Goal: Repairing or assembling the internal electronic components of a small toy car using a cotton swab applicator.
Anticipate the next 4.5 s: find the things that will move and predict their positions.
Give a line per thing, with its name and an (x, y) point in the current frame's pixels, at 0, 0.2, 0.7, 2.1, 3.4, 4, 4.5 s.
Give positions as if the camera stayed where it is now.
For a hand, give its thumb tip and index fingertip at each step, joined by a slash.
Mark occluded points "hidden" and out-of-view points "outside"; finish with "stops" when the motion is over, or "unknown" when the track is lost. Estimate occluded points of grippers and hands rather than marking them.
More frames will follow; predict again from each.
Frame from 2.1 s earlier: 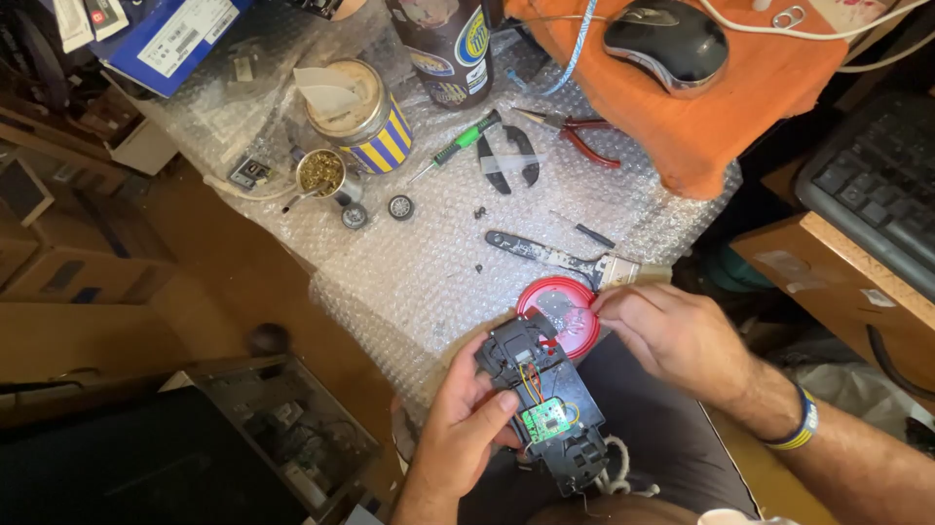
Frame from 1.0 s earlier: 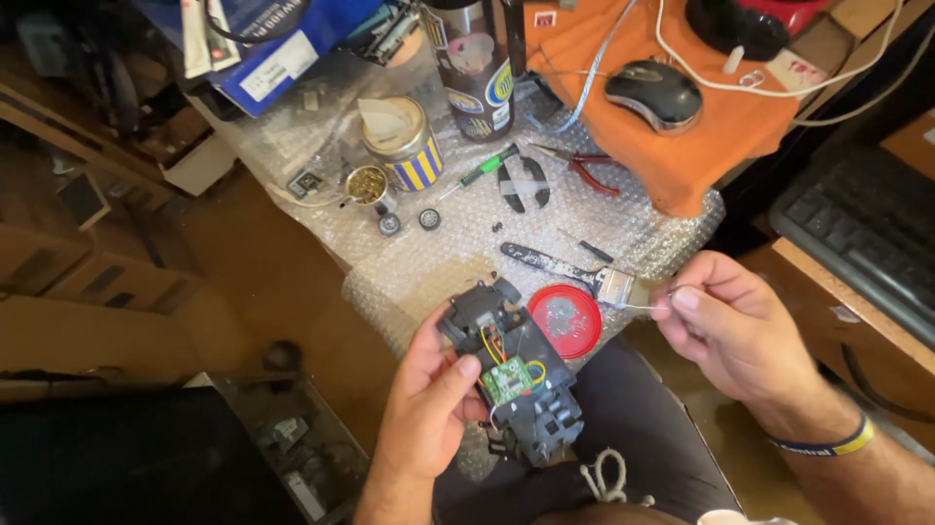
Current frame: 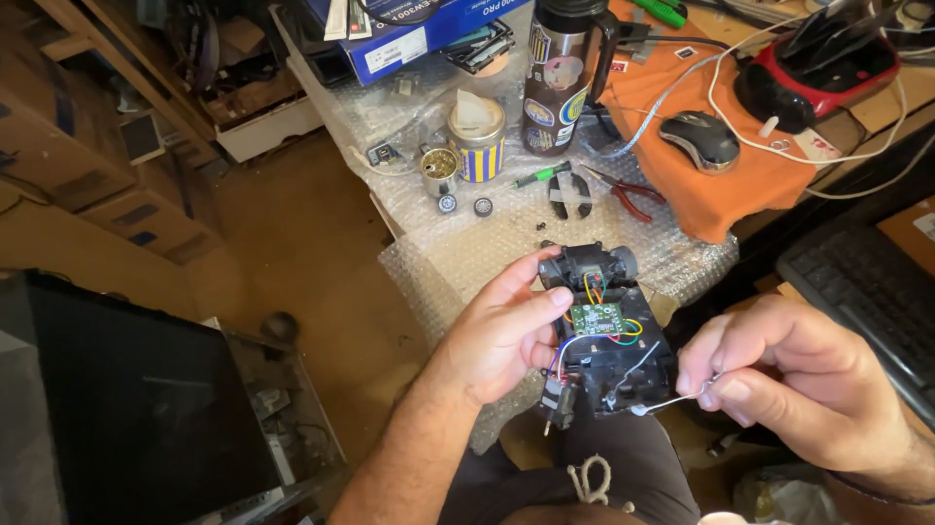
black toy car chassis with green circuit board: (603, 328) (606, 328) (607, 328) (614, 327) (619, 329) stops
left hand: (565, 299)/(571, 257) (567, 297)/(573, 257) (572, 296)/(577, 260) (580, 297)/(586, 261) (586, 298)/(589, 261) stops
right hand: (729, 384)/(725, 371) (720, 389)/(719, 370) (711, 388)/(712, 375) (705, 380)/(714, 367) (710, 380)/(722, 376) (714, 379)/(727, 372) (717, 383)/(733, 377)

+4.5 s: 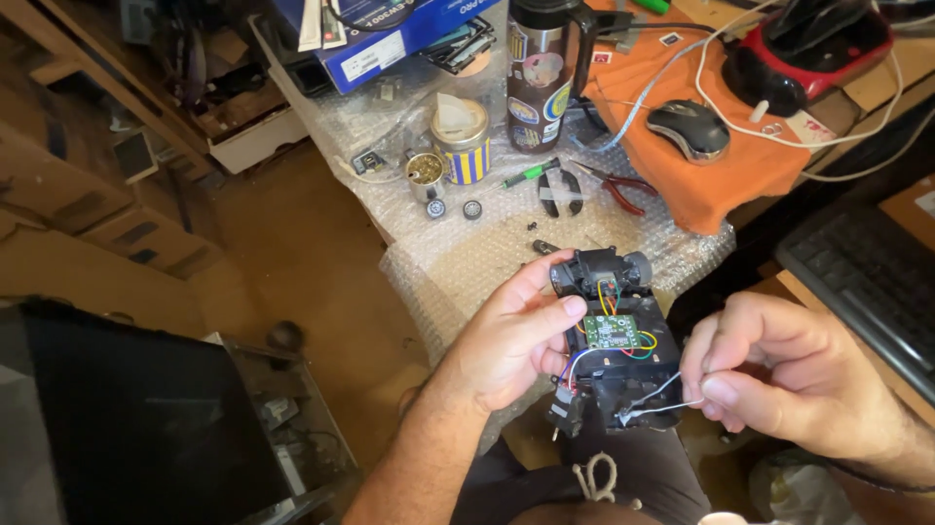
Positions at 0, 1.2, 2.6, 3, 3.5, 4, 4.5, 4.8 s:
thin metal wire applicator: (668, 407) (675, 415) (681, 435) (673, 430) (689, 429) (688, 429) (693, 436) (698, 432)
right hand: (709, 387)/(726, 380) (717, 398)/(735, 394) (723, 422)/(739, 411) (714, 419)/(730, 411) (736, 425)/(750, 413) (736, 428)/(747, 414) (747, 438)/(752, 417) (760, 437)/(758, 418)

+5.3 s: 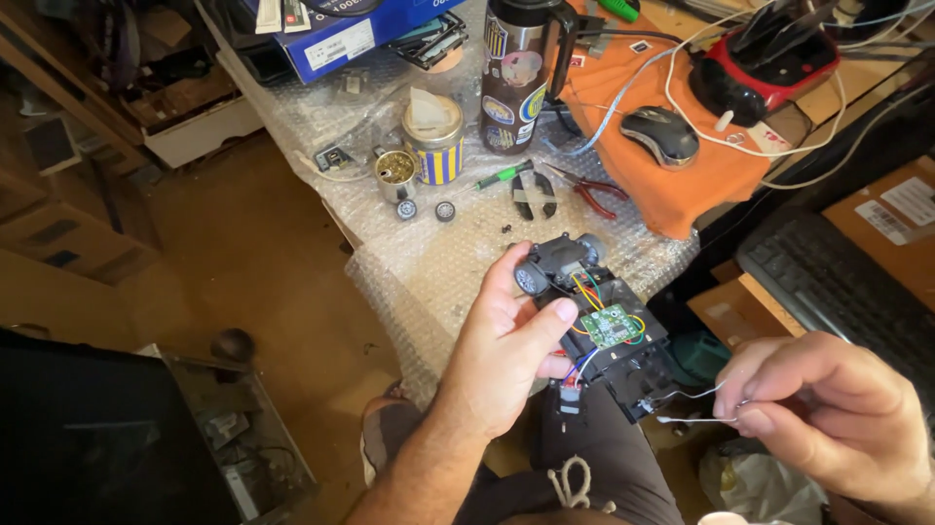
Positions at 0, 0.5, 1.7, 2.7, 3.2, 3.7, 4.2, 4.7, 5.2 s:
black toy car chassis with green circuit board: (602, 324) (604, 324) (608, 327) (609, 332) (605, 346) (607, 336) (626, 326) (629, 330) (645, 291)
thin metal wire applicator: (701, 420) (690, 414) (688, 416) (694, 416) (694, 423) (675, 430) (674, 422) (669, 423) (693, 413)
left hand: (566, 306)/(534, 249) (570, 307)/(533, 246) (575, 310)/(538, 241) (578, 315)/(543, 241) (581, 330)/(552, 245) (607, 343)/(586, 235) (622, 336)/(606, 226) (621, 342)/(612, 229) (625, 325)/(623, 198)
right hand: (748, 421)/(759, 404) (736, 412)/(748, 398) (732, 413)/(746, 398) (731, 404)/(749, 395) (740, 412)/(746, 402) (722, 412)/(713, 403) (709, 409)/(699, 389) (704, 410)/(698, 399) (746, 411)/(740, 378)

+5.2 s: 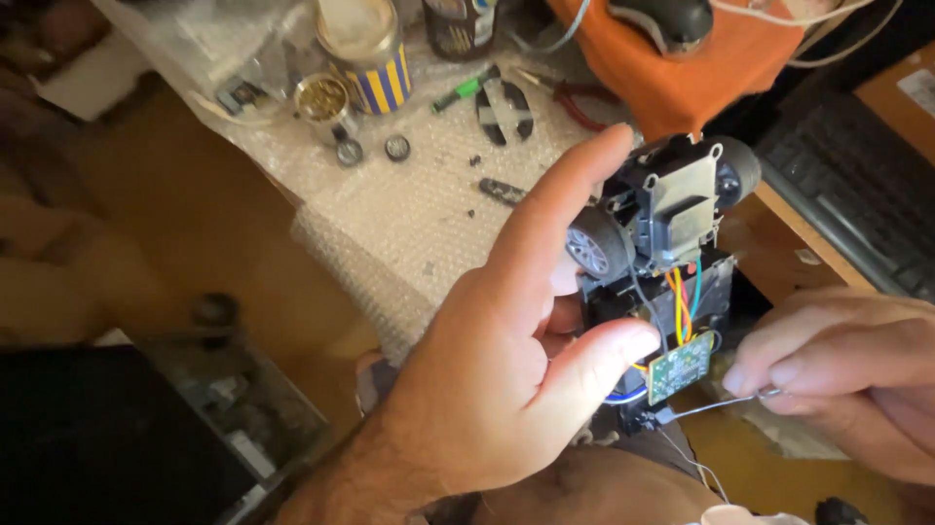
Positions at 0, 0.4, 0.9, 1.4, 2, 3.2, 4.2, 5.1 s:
black toy car chassis with green circuit board: (660, 284) (714, 275) (720, 283) (720, 298) (701, 319) (694, 323) (682, 315) (673, 311)
thin metal wire applicator: (716, 404) (722, 394) (712, 387) (694, 381) (695, 392) (697, 412) (702, 399) (694, 399)
left hand: (633, 334)/(621, 141) (665, 339)/(670, 110) (673, 341)/(671, 110) (669, 351)/(671, 101) (651, 383)/(644, 118) (648, 360)/(631, 95) (637, 345)/(609, 91) (628, 340)/(595, 87)
right hand: (783, 397)/(779, 363) (790, 387)/(781, 362) (774, 377)/(767, 361) (756, 379)/(747, 359) (789, 410)/(765, 394) (764, 475)/(767, 423) (764, 444)/(759, 419) (747, 453)/(748, 417)

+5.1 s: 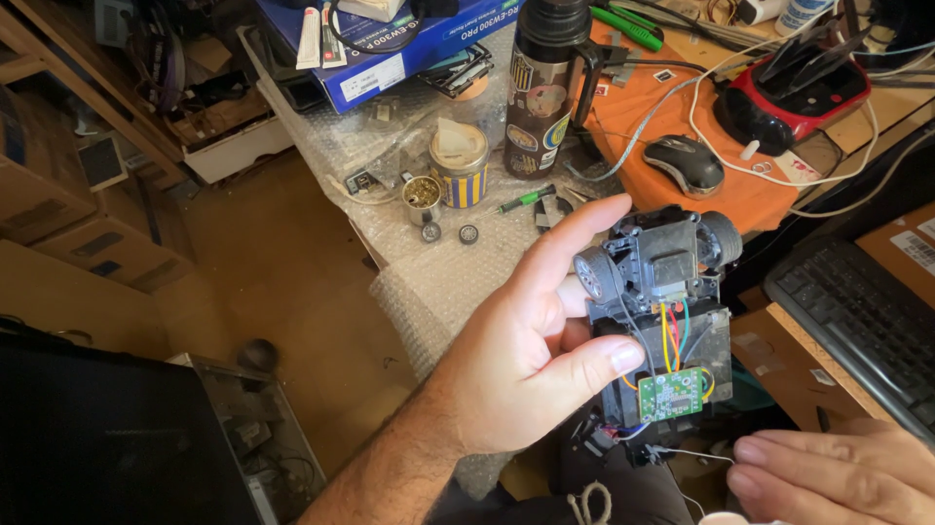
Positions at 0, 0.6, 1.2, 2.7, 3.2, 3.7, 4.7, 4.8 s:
black toy car chassis with green circuit board: (660, 337) (638, 324) (466, 346) (547, 311) (569, 306) (627, 319) stops
thin metal wire applicator: (694, 454) (705, 442) (610, 345) hidden hidden hidden hidden hidden
left hand: (630, 349)/(621, 205) (605, 339)/(587, 205) (439, 357)/(393, 271) (519, 324)/(455, 243) (540, 325)/(465, 243) (613, 350)/(553, 236) (619, 359)/(563, 234) (616, 358)/(562, 236)
right hand: (738, 508)/(736, 469) (750, 498)/(757, 460) (634, 360)/(635, 355) unknown

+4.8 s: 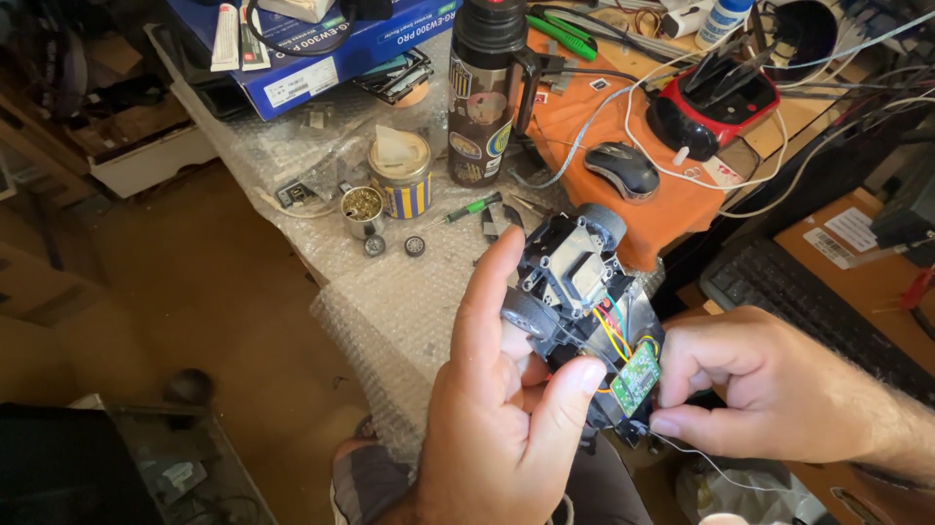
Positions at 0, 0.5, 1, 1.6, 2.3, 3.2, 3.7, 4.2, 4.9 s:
black toy car chassis with green circuit board: (589, 327) (594, 325) (592, 327) (588, 328) (589, 339) (572, 348) (568, 351) (526, 366) (412, 397)
left hand: (582, 366)/(518, 238) (585, 365)/(519, 235) (583, 368)/(521, 239) (585, 373)/(512, 238) (600, 388)/(504, 262) (578, 395)/(479, 268) (572, 397)/(474, 269) (505, 398)/(428, 286) (381, 411)/(336, 358)
right hand: (650, 422)/(682, 415) (651, 424)/(681, 418) (650, 425)/(677, 418) (650, 430)/(680, 425) (656, 441)/(688, 441) (643, 441)/(681, 441) (641, 448)/(679, 445) (661, 443)/(669, 427) outside/(438, 463)

